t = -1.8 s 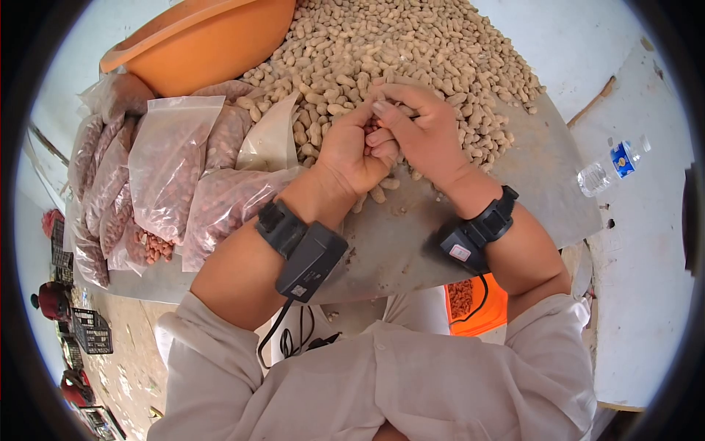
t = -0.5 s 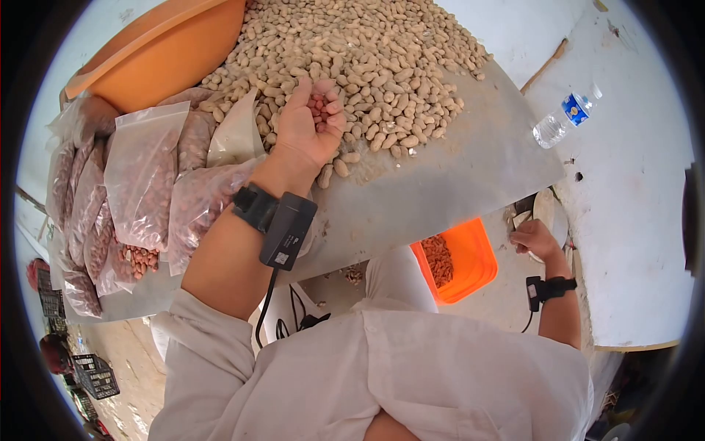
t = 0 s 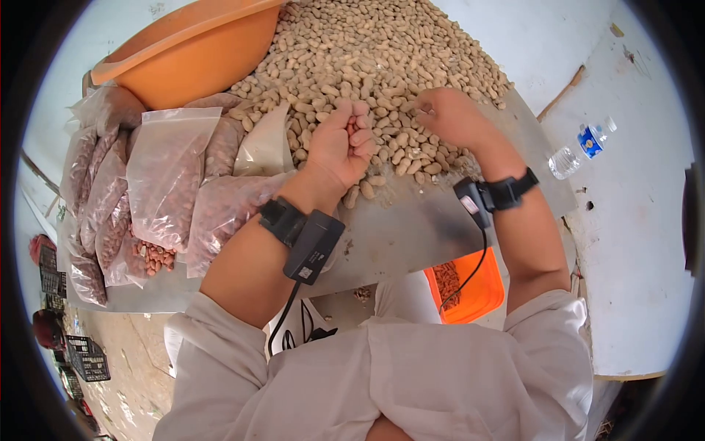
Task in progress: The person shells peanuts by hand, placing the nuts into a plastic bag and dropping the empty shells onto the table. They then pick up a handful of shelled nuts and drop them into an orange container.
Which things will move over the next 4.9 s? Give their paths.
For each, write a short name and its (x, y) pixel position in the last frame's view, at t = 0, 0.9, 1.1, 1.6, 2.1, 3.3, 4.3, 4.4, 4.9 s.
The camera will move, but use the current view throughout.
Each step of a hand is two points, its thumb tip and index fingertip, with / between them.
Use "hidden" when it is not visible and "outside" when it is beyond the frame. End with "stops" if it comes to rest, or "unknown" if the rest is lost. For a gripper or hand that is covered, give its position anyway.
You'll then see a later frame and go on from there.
handful of red peanut kernels: (354, 130) hidden hidden hidden hidden (355, 135) hidden hidden (390, 220)
peanut pod: (422, 109) (368, 95) (372, 100) (370, 105) (374, 107) (525, 253) hidden hidden hidden
left hand: (346, 99)/(360, 108) (364, 100)/(367, 93) (369, 100)/(372, 94) (366, 103)/(367, 107) (365, 101)/(370, 101) (354, 97)/(367, 104) (465, 222)/(455, 211) (458, 222)/(450, 209) (329, 231)/(327, 226)
right hand: (422, 120)/(420, 107) (381, 98)/(380, 92) (380, 105)/(376, 99) (374, 111)/(371, 111) (382, 100)/(374, 103) (531, 259)/(527, 254) (446, 206)/(430, 193) (435, 200)/(415, 186) (415, 182)/(380, 189)

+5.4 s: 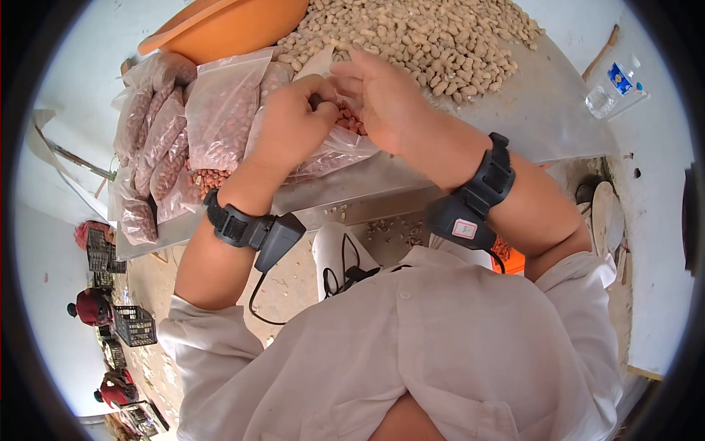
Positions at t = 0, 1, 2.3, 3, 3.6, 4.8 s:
open clear plastic bag of kernels: (322, 149) (280, 134) stops
left hand: (326, 106)/(329, 103) (410, 38)/(417, 42) (409, 29)/(399, 22) (422, 33)/(422, 34) (415, 31)/(416, 31) (401, 35)/(402, 37)
right hand: (355, 55)/(334, 71) (443, 93)/(434, 82) (415, 33)/(411, 33) (404, 46)/(396, 49) (404, 42)/(396, 42) (416, 40)/(404, 34)

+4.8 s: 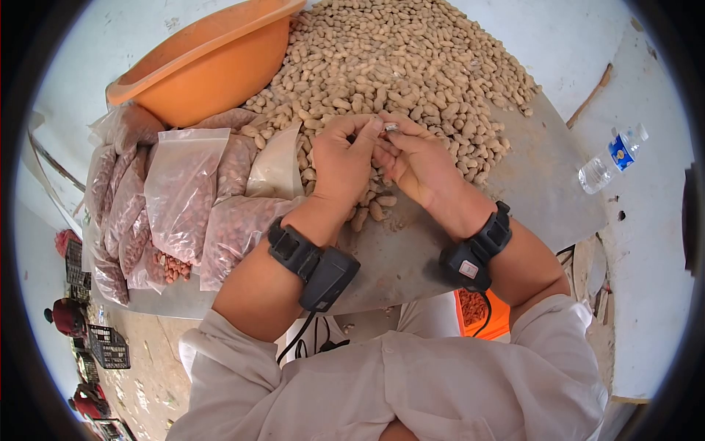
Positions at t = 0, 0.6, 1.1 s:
peanut pod: (387, 126) (393, 130) (343, 110)
left hand: (375, 125)/(377, 124) (388, 137)/(394, 125) (347, 117)/(344, 112)
right hand: (392, 131)/(379, 121) (405, 125)/(394, 122) (373, 183)/(369, 181)

